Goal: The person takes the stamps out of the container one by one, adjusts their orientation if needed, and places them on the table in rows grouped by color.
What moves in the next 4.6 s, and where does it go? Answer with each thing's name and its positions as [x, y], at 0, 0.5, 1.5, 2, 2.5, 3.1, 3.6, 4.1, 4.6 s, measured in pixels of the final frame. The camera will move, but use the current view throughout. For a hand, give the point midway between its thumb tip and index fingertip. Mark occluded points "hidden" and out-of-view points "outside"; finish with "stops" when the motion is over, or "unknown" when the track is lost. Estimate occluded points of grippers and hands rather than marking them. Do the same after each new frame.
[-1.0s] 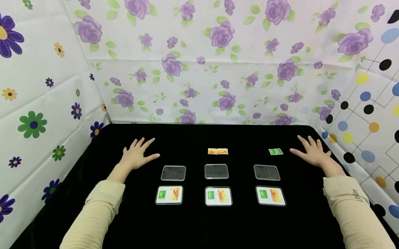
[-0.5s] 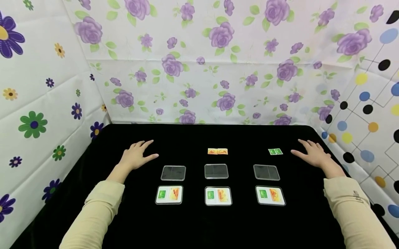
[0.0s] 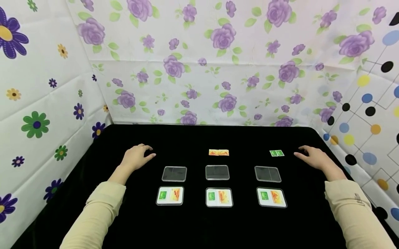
left hand: [152, 151] [154, 153] [157, 165] [156, 174] [156, 181] [158, 187] [159, 192] stops
right hand: [292, 149] [290, 153] [285, 158] [278, 161] [265, 165] [242, 172] [226, 180] [212, 184] [198, 187]

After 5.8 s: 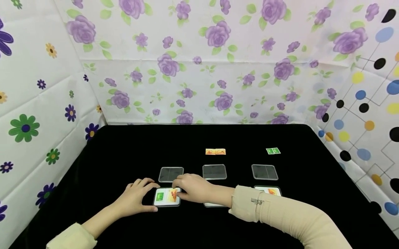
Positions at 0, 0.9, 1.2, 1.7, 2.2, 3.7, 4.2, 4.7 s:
green stamp: [160, 196] [160, 196] [160, 196] [160, 196] [160, 197] [158, 194] [163, 188] [170, 185]
right hand: [173, 190] [162, 193] [160, 194] [158, 197] [158, 194] [158, 192] [163, 187] [169, 184]

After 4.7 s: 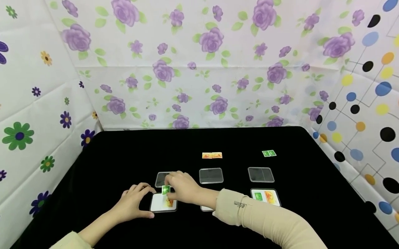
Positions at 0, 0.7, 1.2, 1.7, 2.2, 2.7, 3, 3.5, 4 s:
green stamp: [166, 190] [186, 177] [202, 170] [212, 167] [221, 166] [231, 165] [236, 164] [246, 161] [254, 159]
right hand: [166, 189] [185, 176] [200, 170] [211, 168] [219, 166] [228, 166] [234, 165] [244, 161] [252, 158]

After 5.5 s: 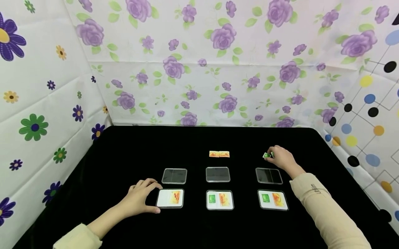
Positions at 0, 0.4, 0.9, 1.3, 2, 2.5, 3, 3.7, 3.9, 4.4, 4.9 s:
right hand: [263, 156] [262, 155] [262, 155] [263, 154] [263, 154] [265, 154] [266, 155] [264, 157] [264, 157] [261, 159] [255, 162]

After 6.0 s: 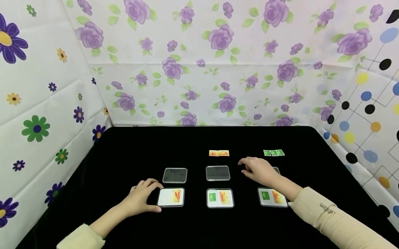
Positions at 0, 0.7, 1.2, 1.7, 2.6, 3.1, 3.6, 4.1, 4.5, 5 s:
right hand: [237, 167] [224, 174] [215, 179] [203, 186] [183, 196] [176, 193] [174, 193] stops

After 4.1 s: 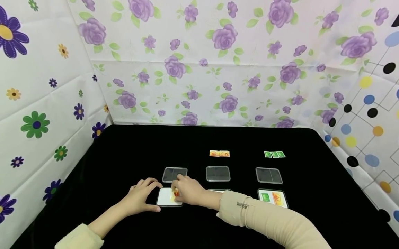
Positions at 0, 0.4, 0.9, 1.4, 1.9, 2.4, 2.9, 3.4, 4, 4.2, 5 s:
orange-yellow stamp: [175, 195] [175, 195] [175, 195] [177, 196] [178, 194] [181, 187] [184, 181] [190, 179] [197, 169] [197, 169] [201, 161]
right hand: [173, 194] [172, 194] [171, 192] [175, 190] [176, 187] [181, 182] [184, 177] [190, 173] [196, 166] [197, 165] [201, 157]

